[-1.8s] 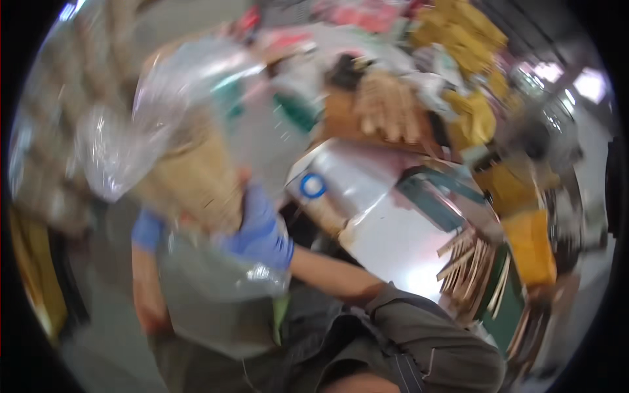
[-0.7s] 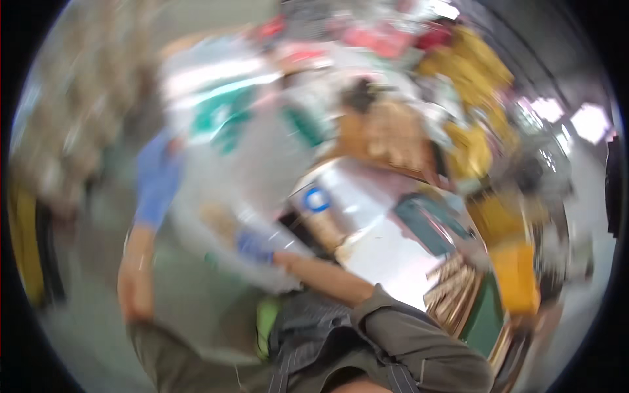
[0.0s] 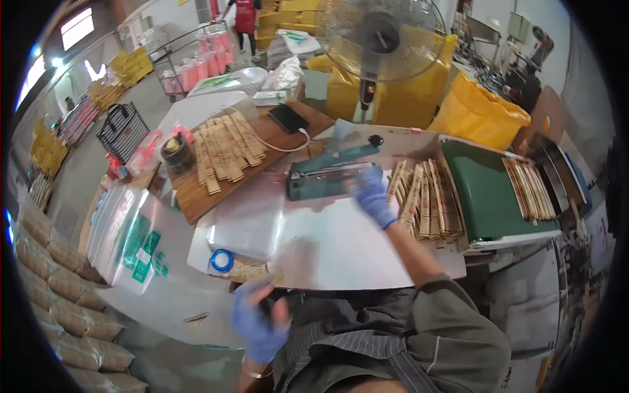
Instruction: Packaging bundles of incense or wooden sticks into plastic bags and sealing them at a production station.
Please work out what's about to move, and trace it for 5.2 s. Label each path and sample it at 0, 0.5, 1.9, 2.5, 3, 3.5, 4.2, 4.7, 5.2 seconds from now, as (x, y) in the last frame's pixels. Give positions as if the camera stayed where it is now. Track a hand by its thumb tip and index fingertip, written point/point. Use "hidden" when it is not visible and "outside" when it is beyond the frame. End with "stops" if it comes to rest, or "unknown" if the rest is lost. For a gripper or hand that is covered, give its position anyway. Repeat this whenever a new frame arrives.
bundle of paper-sleeved sticks: (425, 199) (408, 207) (388, 215) (352, 297) (336, 301) (358, 294) (352, 303) (351, 307) (355, 301)
small clear plastic bag: hidden hidden hidden (247, 229) (275, 231) (288, 238) (292, 246) (302, 242) (326, 243)
left hand: (274, 301)/(262, 288) (413, 196)/(388, 189) (390, 243)/(382, 195) (263, 236)/(258, 233) (299, 240)/(293, 246) (284, 254)/(278, 232) (314, 256)/(316, 229) (314, 270)/(332, 246) (331, 274)/(357, 258)
right hand: (354, 183)/(362, 174) (432, 189)/(436, 196) (385, 242)/(396, 189) (339, 249)/(326, 254) (312, 250)/(309, 257) (351, 243)/(341, 249) (336, 247)/(329, 246) (326, 252)/(307, 244) (360, 243)/(346, 246)

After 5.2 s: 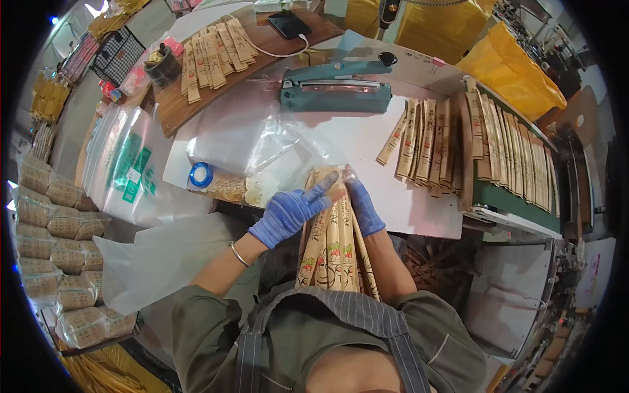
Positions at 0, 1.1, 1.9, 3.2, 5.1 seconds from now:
bundle of paper-sleeved sticks: (332, 236) (340, 176) (337, 189) (391, 166) (320, 173)
small clear plastic bag: (310, 162) (344, 150) (343, 164) (394, 158) (320, 166)
left hand: (310, 199)/(341, 186) (323, 200)/(320, 191) (321, 193)/(316, 186) (398, 141)/(393, 127) (234, 130)/(235, 137)
right hand: (349, 168)/(334, 169) (353, 187)/(363, 175) (348, 205)/(355, 204) (396, 56)/(400, 58) (292, 135)/(297, 136)

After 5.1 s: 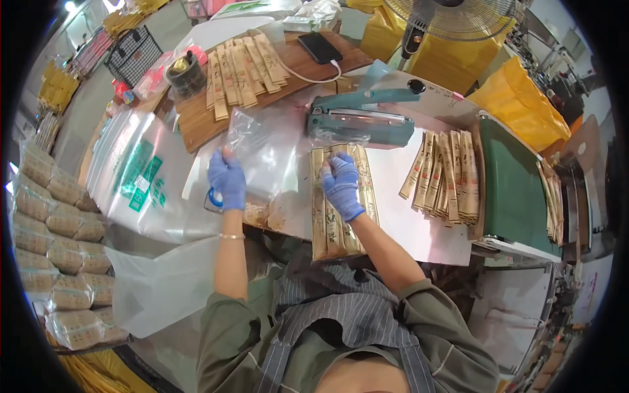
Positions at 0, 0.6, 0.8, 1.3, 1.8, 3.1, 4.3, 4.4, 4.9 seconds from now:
bundle of paper-sleeved sticks: (444, 175) (444, 175) (444, 175) (439, 172) (416, 162) (397, 261) (392, 235) (411, 194) (448, 194)
small clear plastic bag: (258, 147) (297, 145) (281, 165) (288, 165) (288, 165) (288, 165) (404, 233) (416, 199) (456, 189)
left hand: (261, 154)/(260, 161) (298, 160)/(296, 165) (241, 149)/(241, 156) (375, 188)/(373, 174) (432, 144)/(430, 145) (370, 227)/(373, 224) (361, 236)/(382, 218) (385, 185)/(398, 168) (455, 166)/(454, 169)
right hand: (321, 163)/(324, 165) (321, 157)/(331, 172) (333, 162)/(339, 173) (447, 156)/(463, 155) (438, 142)/(435, 146) (414, 198)/(397, 199) (424, 269)/(430, 246) (443, 235)/(447, 222) (475, 197)/(487, 185)

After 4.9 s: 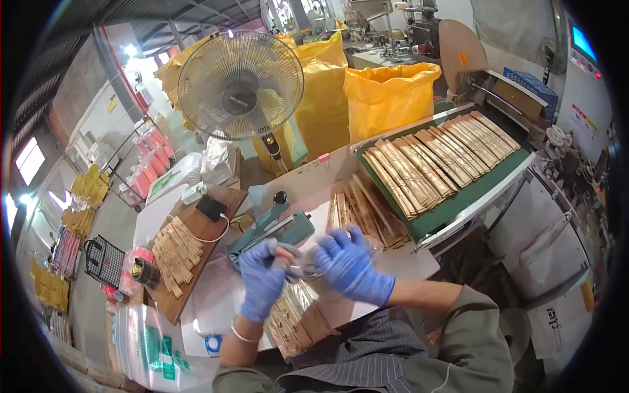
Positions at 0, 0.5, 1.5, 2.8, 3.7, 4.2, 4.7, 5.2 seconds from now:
large translucent plastic sack: (204, 381) (204, 381) (204, 381) (204, 381) outside outside outside outside
bundle of paper-sleeved sticks: (298, 319) (298, 319) (298, 319) (144, 318) outside outside (190, 352) hidden
small clear plastic bag: (298, 314) (298, 314) (298, 314) (136, 314) outside outside (183, 349) hidden
bundle of paper-sleeved sticks: (307, 270) (333, 270) (292, 296) (143, 380) outside outside outside outside
small clear plastic bag: (305, 265) (332, 265) (291, 292) (139, 373) outside outside (174, 390) outside
left hand: (285, 255)/(288, 257) (318, 250)/(318, 247) (273, 293)/(253, 289) (196, 391)/(193, 382) outside outside outside outside
right hand: (323, 259)/(321, 245) (275, 188)/(278, 188) (289, 260)/(302, 248) (156, 386)/(131, 359) outside/(202, 391) outside (195, 387)/(186, 381) outside/(232, 385)

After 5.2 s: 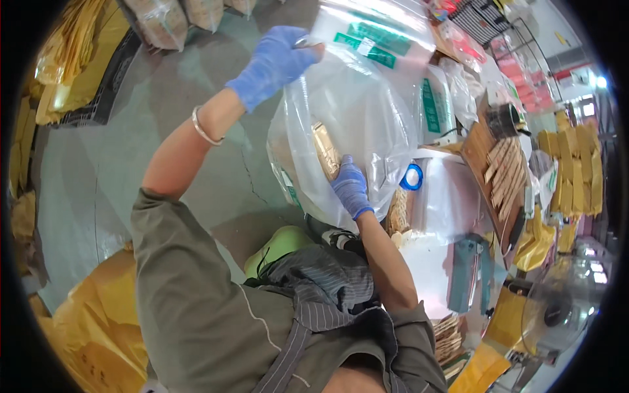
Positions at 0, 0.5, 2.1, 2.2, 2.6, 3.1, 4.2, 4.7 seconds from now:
large translucent plastic sack: (339, 138) (340, 140) (282, 103) (330, 129) (365, 136) stops
bundle of paper-sleeved sticks: (327, 152) (343, 147) stops
small clear plastic bag: (327, 150) (339, 141) stops
bundle of paper-sleeved sticks: (447, 339) (447, 339) (447, 339) (447, 339) (430, 318) (436, 335) (392, 331) (386, 313)
small clear plastic bag: hidden hidden hidden hidden hidden hidden (441, 208) (455, 222)
left hand: (322, 44)/(315, 51) (330, 29)/(318, 34) (323, 95)/(325, 87) (362, 109)/(369, 90) (432, 321)/(444, 304) (436, 339)/(449, 323) (437, 218)/(434, 213) (440, 244)/(435, 239)
right hand: (326, 178)/(342, 158) (348, 202)/(349, 188) (387, 231)/(409, 213) (437, 271)/(454, 266) (440, 339)/(431, 345) (441, 341)/(443, 330) (432, 310)/(425, 300) (428, 280)/(419, 276)

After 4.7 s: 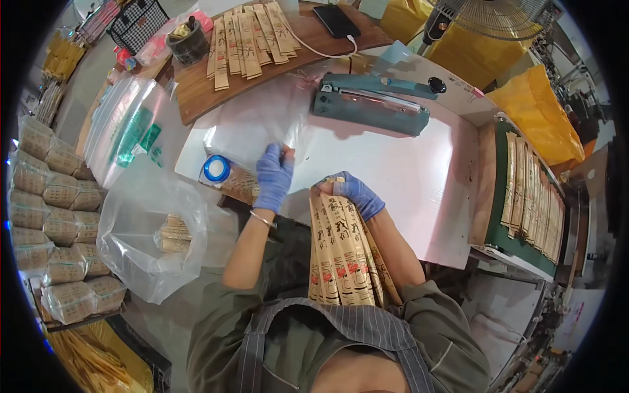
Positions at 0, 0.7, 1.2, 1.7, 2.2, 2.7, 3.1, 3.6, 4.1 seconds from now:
bundle of paper-sleeved sticks: (344, 251) (343, 249) (362, 248) (368, 233) (417, 168) (443, 220) (403, 195) (367, 165) (371, 163)
small clear plastic bag: (280, 128) (302, 161) (311, 168) (367, 217) (420, 184) (453, 224) (407, 183) (369, 156) (372, 156)
left hand: (302, 153)/(294, 158) (285, 158)/(277, 166) (300, 177)/(299, 152) (346, 259)/(368, 246) (372, 113)/(378, 107) (435, 214)/(444, 191) (414, 172)/(408, 153) (364, 138)/(359, 138) (305, 171)/(305, 167)
right hand: (329, 187)/(325, 193) (328, 180)/(324, 188) (368, 191)/(359, 194) (376, 242)/(373, 234) (476, 198)/(480, 196) (457, 198)/(462, 197) (445, 85)/(448, 84) (427, 97)/(424, 95) (427, 102)/(427, 98)

